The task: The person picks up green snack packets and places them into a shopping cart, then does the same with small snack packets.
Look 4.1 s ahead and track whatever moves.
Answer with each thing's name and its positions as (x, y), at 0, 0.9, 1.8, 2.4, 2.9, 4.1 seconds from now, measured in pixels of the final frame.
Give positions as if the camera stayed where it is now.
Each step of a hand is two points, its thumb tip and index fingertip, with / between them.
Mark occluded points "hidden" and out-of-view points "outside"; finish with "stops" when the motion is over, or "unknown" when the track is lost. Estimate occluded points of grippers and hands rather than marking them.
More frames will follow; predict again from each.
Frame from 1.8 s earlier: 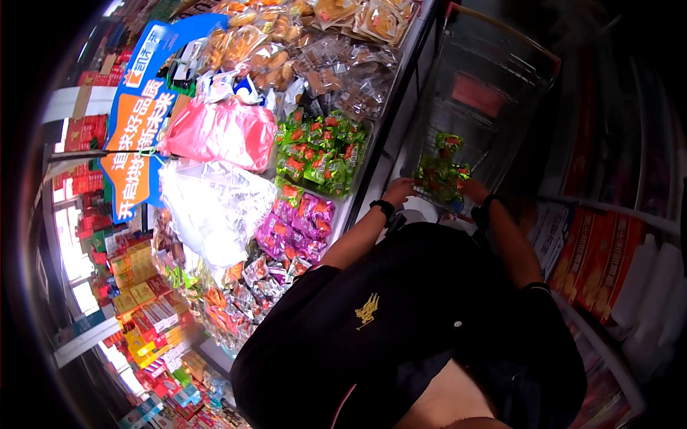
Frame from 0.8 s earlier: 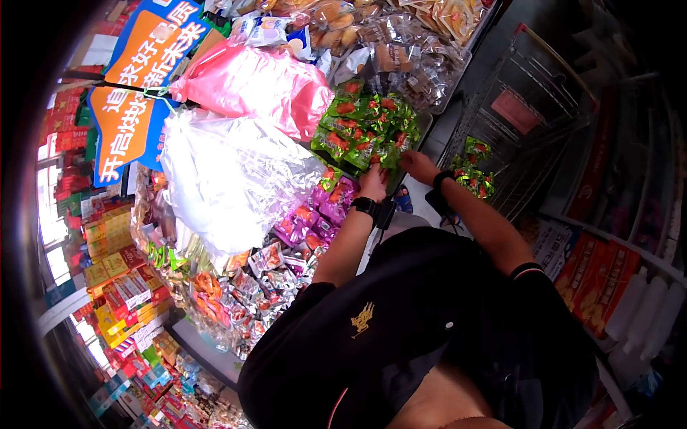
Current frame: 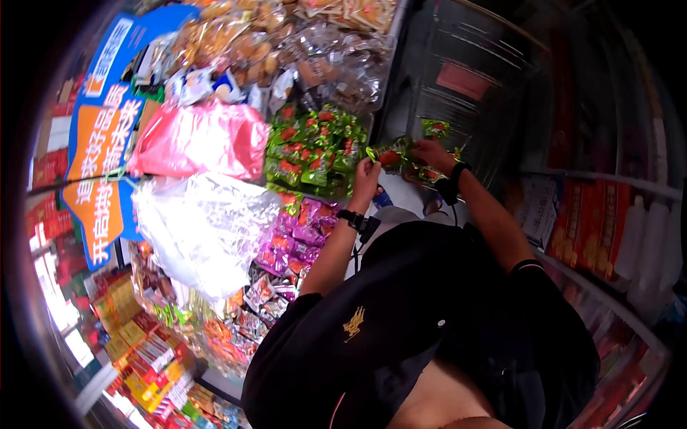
green snack packet: (390, 158) (434, 164) hidden hidden hidden hidden
green snack packet: hidden hidden (343, 154) (338, 156) (349, 168) (427, 167)
left hand: (378, 163)/(372, 158) (386, 167)/(388, 163) (348, 172)/(347, 171) (347, 165)/(349, 166) (342, 182)/(343, 183) (378, 163)/(378, 161)
right hand: (412, 150)/(413, 153) (446, 158)/(445, 164) (356, 152)/(352, 141) (355, 163)/(347, 151) (366, 159)/(366, 153) (437, 161)/(436, 165)

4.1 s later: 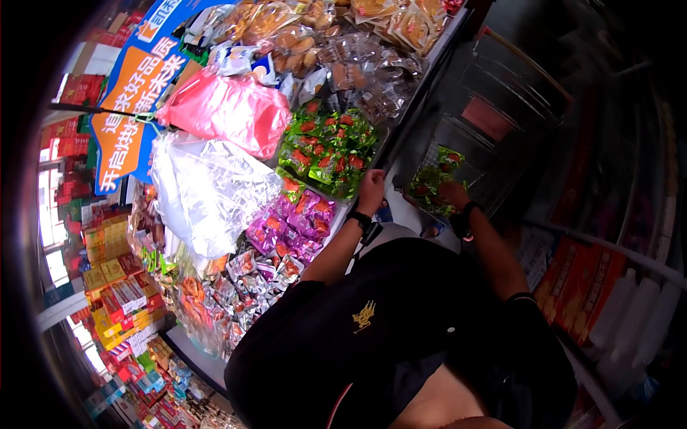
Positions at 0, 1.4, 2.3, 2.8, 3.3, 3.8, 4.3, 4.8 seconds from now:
green snack packet: hidden (365, 174) (443, 197) hidden hidden hidden hidden hidden
green snack packet: hidden hidden hidden hidden hidden (326, 119) (347, 141) (425, 189)
left hand: (381, 175)/(382, 173) (350, 179)/(348, 177) (402, 183)/(403, 178) (319, 143)/(313, 136) (322, 120)/(307, 108) (330, 140)/(324, 124) (332, 146)/(325, 136) (405, 185)/(409, 182)
right hand: (439, 188)/(438, 192) (375, 174)/(374, 173) (450, 199)/(453, 193) (415, 179)/(413, 174) (372, 158)/(371, 156) (337, 115)/(340, 115) (371, 146)/(371, 145) (435, 190)/(434, 190)

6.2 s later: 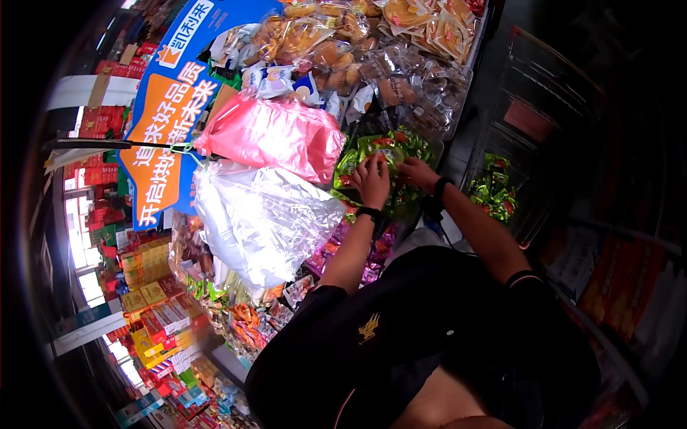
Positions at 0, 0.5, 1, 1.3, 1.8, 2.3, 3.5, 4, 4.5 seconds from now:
green snack packet: (391, 163) (423, 175) (493, 213) (493, 213) hidden hidden hidden hidden hidden
left hand: (385, 166)/(377, 156) (412, 175)/(402, 165) (483, 197)/(481, 193) (467, 211)/(467, 204) (450, 227)/(451, 225) (424, 226)/(425, 223) (345, 147)/(343, 148) (356, 142)/(348, 140) (386, 154)/(378, 145)
right hand: (399, 166)/(397, 166) (447, 177)/(444, 175) (509, 218)/(508, 211) (510, 217)/(511, 214) (532, 187)/(527, 190) (539, 186)/(536, 186) (508, 195)/(505, 197) (511, 192)/(509, 189) (513, 186)/(510, 184)

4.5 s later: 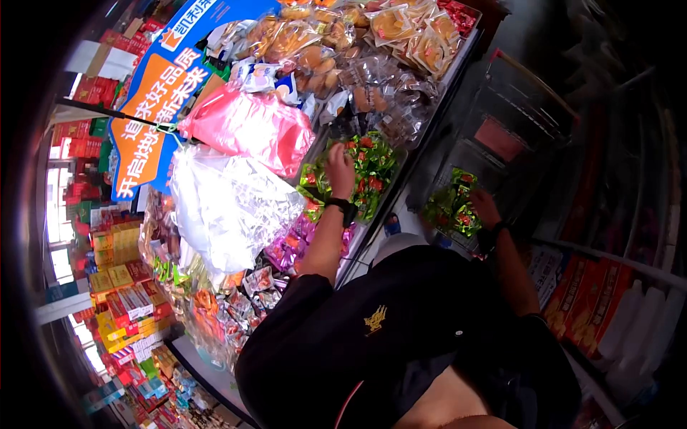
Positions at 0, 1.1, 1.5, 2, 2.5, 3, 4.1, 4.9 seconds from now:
green snack packet: hidden (362, 168) (409, 193) (462, 224) hidden hidden hidden hidden
left hand: (349, 155)/(344, 146) (348, 176)/(342, 167) (390, 192)/(390, 181) (433, 234)/(437, 220) (433, 256)/(430, 250) (427, 268)/(438, 257) outside (366, 314)/(363, 314)
right hand: (471, 196)/(469, 194) (381, 172)/(381, 170) (434, 202)/(430, 201) (476, 247)/(478, 239) (465, 257)/(462, 245) (458, 262)/(463, 253) (455, 290)/(459, 284) (485, 311)/(484, 315)

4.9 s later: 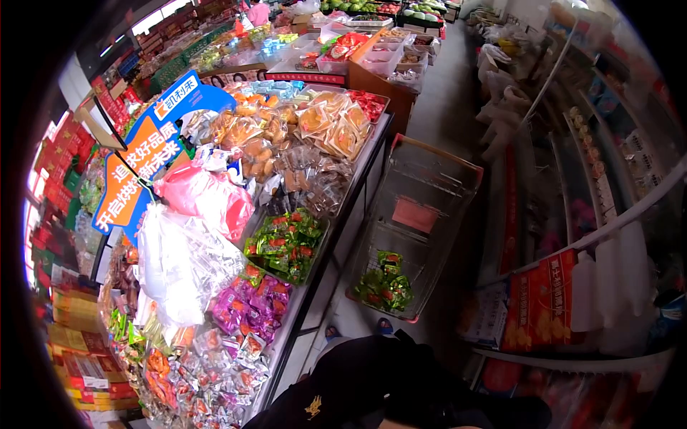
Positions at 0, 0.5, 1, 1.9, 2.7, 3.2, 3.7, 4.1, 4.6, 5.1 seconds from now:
left hand: (316, 376)/(313, 378) (335, 317)/(334, 318) (318, 334)/(313, 331) (330, 338)/(319, 337) (336, 343)/(330, 341) (374, 321)/(374, 321) (437, 292)/(437, 286) (409, 285)/(406, 282) (326, 262)/(331, 259) (302, 235)/(312, 235)
right hand: (433, 345)/(432, 349) (431, 336)/(431, 340) (429, 332)/(428, 335) (431, 330)/(430, 332) (436, 331)/(436, 332) (459, 303)/(457, 302) (420, 225)/(413, 228) (401, 215)/(396, 217) (316, 197)/(313, 200) (316, 202)/(316, 203)

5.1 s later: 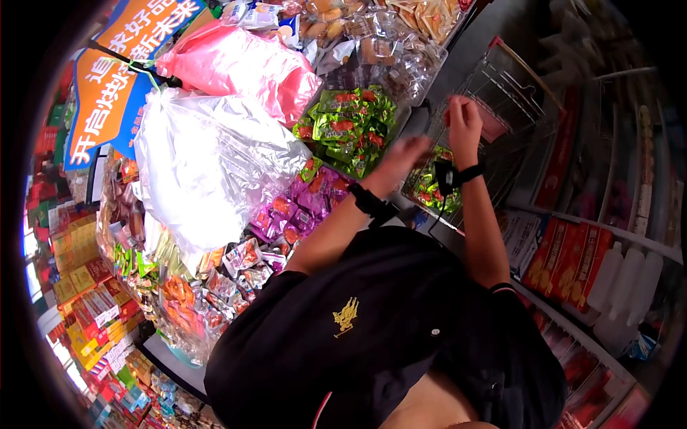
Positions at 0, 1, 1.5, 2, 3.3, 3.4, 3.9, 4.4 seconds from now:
green snack packet: hidden (345, 127) (355, 133) (446, 183) hidden hidden hidden hidden
green snack packet: hidden hidden hidden hidden (375, 138) (375, 138) (358, 140) (421, 169)
left hand: (424, 140)/(432, 140) (328, 125)/(319, 120) (337, 137)/(330, 130) (433, 176)/(429, 177) (328, 131)/(320, 130) (330, 130)/(323, 132) (360, 161)/(361, 153) (406, 169)/(403, 167)
right hand: (451, 102)/(446, 101) (372, 138)/(370, 141) (375, 134)/(373, 134) (456, 185)/(456, 188) (411, 149)/(408, 155) (403, 142)/(401, 149) (366, 137)/(368, 133) (435, 167)/(437, 164)

